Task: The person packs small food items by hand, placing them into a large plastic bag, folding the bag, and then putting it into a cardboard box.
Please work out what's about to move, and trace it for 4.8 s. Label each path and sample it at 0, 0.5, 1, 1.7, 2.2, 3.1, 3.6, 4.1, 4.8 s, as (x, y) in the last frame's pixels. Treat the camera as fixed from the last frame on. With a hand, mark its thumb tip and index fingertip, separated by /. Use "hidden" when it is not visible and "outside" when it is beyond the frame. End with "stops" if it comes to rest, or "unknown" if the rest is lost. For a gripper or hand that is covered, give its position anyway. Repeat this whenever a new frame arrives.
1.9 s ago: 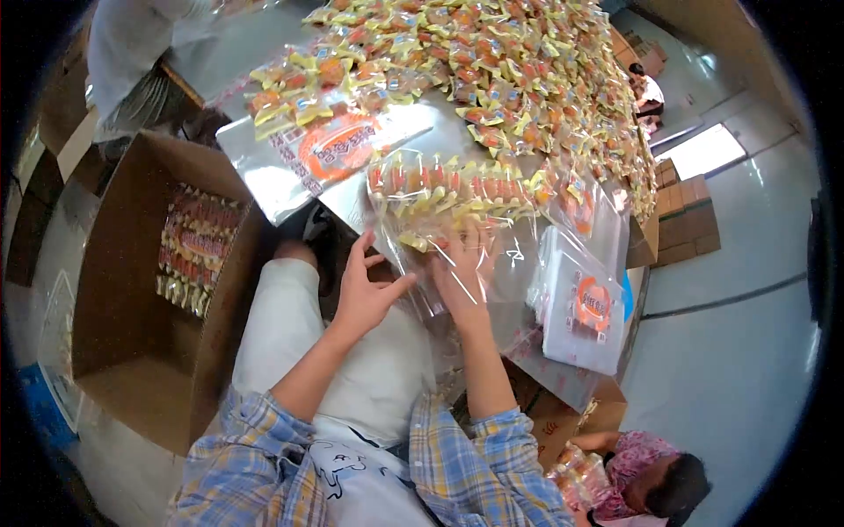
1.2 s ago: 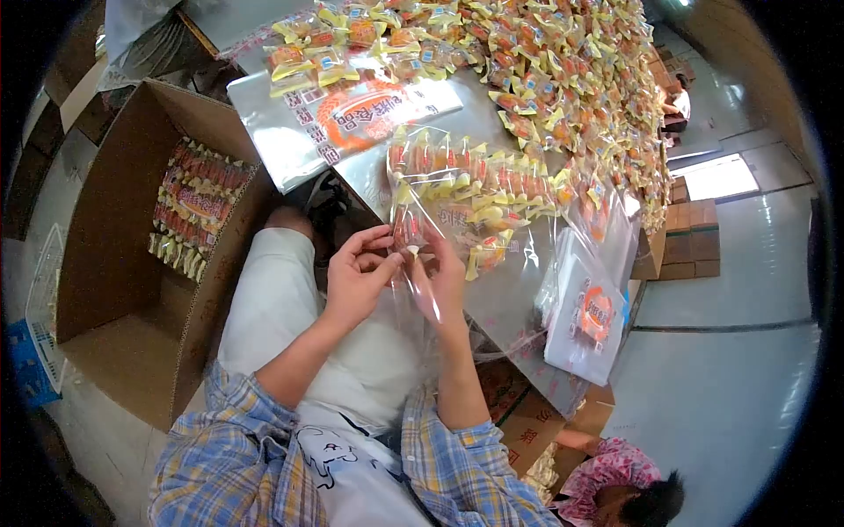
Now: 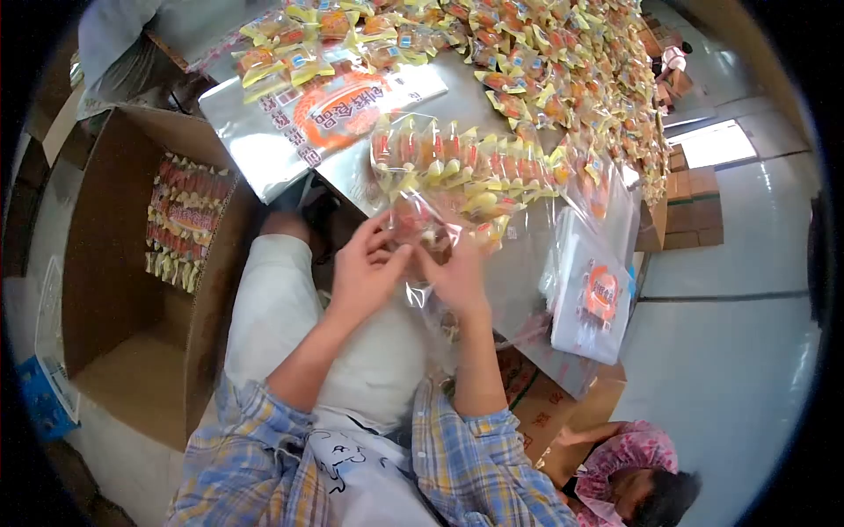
large clear plastic bag: (468, 217) (461, 218) (461, 221) (451, 225) stops
small cake in yellow-edged wrapper: (411, 217) (382, 222) (387, 225) (381, 207) stops
small cake in yellow-edged wrapper: (488, 233) (478, 243) (427, 215) (413, 213) (407, 211) stops
small cake in yellow-edged wrapper: (488, 204) (488, 204) (488, 204) (488, 204) (488, 204) (488, 204) (488, 204) (466, 220) (450, 207)
left hand: (407, 249)/(387, 212) (382, 247)/(368, 214) (378, 256)/(366, 218) (372, 254)/(364, 216) (364, 249)/(363, 220) (356, 242)/(357, 217) (342, 240)/(349, 226) (315, 263)/(302, 229) (317, 253)/(299, 211)
right hand: (421, 245)/(428, 209) (456, 254)/(478, 224) (412, 246)/(416, 211) (400, 240)/(421, 204) (409, 243)/(433, 208) (379, 240)/(396, 207) (412, 254)/(448, 215) (443, 233)/(462, 211) (426, 240)/(465, 207)

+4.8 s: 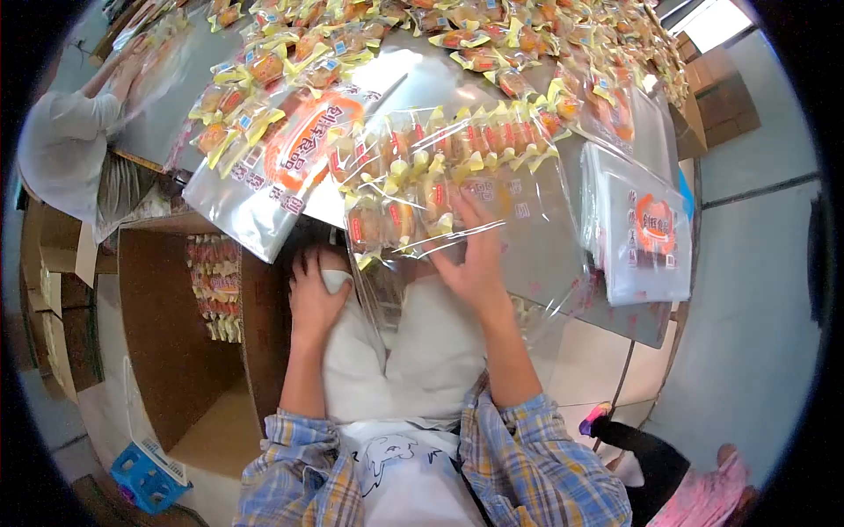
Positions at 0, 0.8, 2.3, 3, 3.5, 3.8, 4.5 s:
handful of wrapped cakes: hidden hidden (464, 34) (593, 195) (516, 356) (550, 364) (516, 278)
left hand: (344, 281)/(314, 248) (370, 265)/(353, 245) (364, 251)/(377, 255) (344, 257)/(337, 247) (434, 374)/(432, 352) (470, 297)/(472, 283) (492, 310)/(451, 243)
right hand: (430, 242)/(455, 196) (539, 75)/(552, 86) (447, 45)/(459, 10) (573, 249)/(602, 190) (512, 397)/(524, 352) (537, 410)/(556, 365) (508, 318)/(514, 278)

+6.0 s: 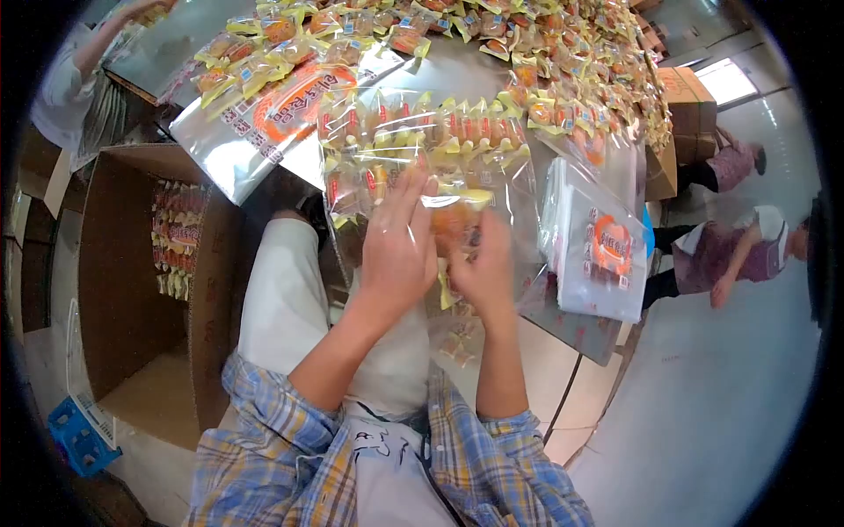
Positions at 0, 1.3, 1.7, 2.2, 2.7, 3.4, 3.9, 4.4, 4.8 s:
handful of wrapped cakes: (455, 224) (448, 209) (463, 212) (455, 213) (469, 207) (466, 202) (462, 205) (471, 202) (466, 198)
left hand: (422, 232)/(431, 184) (420, 221)/(435, 184) (419, 210)/(422, 184) (426, 210)/(428, 178) (434, 215)/(452, 180) (437, 224)/(451, 183) (458, 226)/(462, 193) (451, 212)/(463, 186) (441, 213)/(457, 176)
right hand: (447, 244)/(476, 198) (432, 232)/(444, 179) (455, 209)/(487, 180) (450, 213)/(473, 186) (482, 221)/(490, 205) (456, 227)/(488, 208) (483, 204)/(492, 194) (457, 238)/(490, 193) (454, 225)/(477, 187)

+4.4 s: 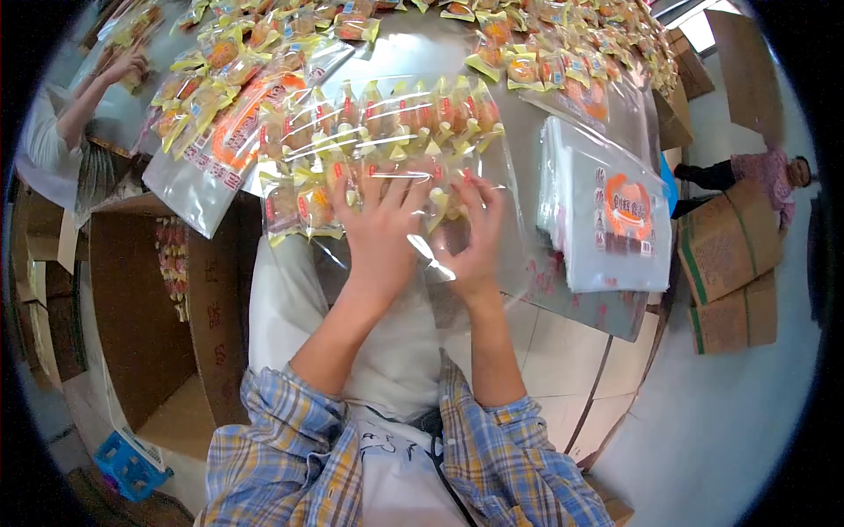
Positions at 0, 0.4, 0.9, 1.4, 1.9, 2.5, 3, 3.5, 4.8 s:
handful of wrapped cakes: (438, 191) (435, 186) (441, 183) (432, 179) (435, 179) (436, 174) (421, 173) stops
left hand: (418, 206)/(424, 175) (408, 209)/(414, 165) (410, 216)/(423, 173) (391, 223)/(390, 183) (397, 214)/(401, 185) (397, 220)/(409, 188) (388, 353)/(400, 347) (276, 344)/(273, 345) (307, 295)/(264, 238)
right hand: (431, 233)/(457, 177) (429, 218)/(443, 172) (450, 210)/(479, 164) (424, 199)/(440, 174) (447, 206)/(460, 169) (455, 199)/(476, 166) (434, 199)/(466, 162) (440, 210)/(468, 172) (317, 236)/(332, 220)

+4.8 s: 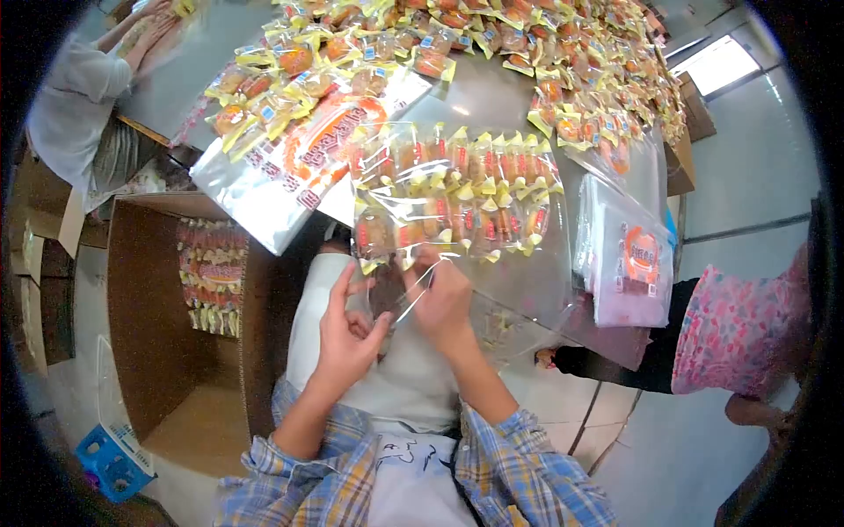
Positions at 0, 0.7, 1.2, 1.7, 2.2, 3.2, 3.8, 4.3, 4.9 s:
pair of wrapped cakes: hidden (230, 118) (230, 118) (264, 66) (601, 287) (495, 424) (476, 346) (489, 339) (491, 352)
left hand: (388, 322)/(347, 263) (360, 348)/(334, 296) (355, 304)/(346, 280) (370, 296)/(358, 278) (356, 363)/(346, 358) (456, 390)/(480, 366) (469, 367)/(460, 325) (487, 375)/(462, 317) (498, 371)/(476, 329)
right hand: (401, 267)/(417, 254) (396, 325)/(392, 320) (281, 138)/(280, 70) (267, 89)/(250, 47) (612, 305)/(634, 268) (481, 436)/(522, 415) (478, 393)/(505, 333) (489, 367)/(520, 332) (498, 378)/(535, 343)

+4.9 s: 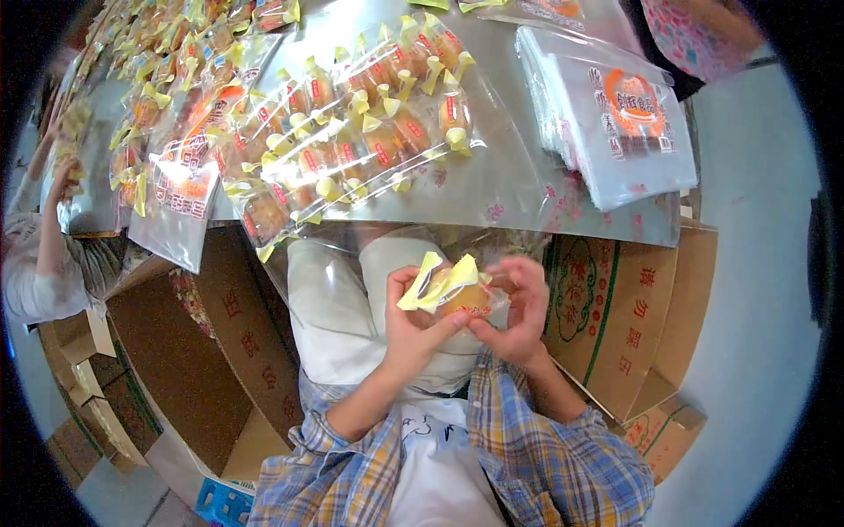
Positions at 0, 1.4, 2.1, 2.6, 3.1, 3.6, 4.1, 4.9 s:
pair of wrapped cakes: (448, 294) (476, 241) (485, 181) (484, 159) (468, 150) (458, 167) (437, 142) (439, 153)
left hand: (464, 314)/(427, 269) (420, 226)/(430, 186) (420, 168)/(416, 135) (405, 169)/(409, 138) (395, 170)/(402, 135) (397, 173)/(402, 140) (407, 188)/(394, 134) (404, 171)/(400, 132)
right hand: (469, 322)/(504, 265) (458, 295)/(463, 247) (499, 206)/(482, 152) (471, 184)/(496, 126) (488, 172)/(474, 127) (422, 188)/(487, 130) (425, 168)/(445, 108) (426, 185)/(460, 126)

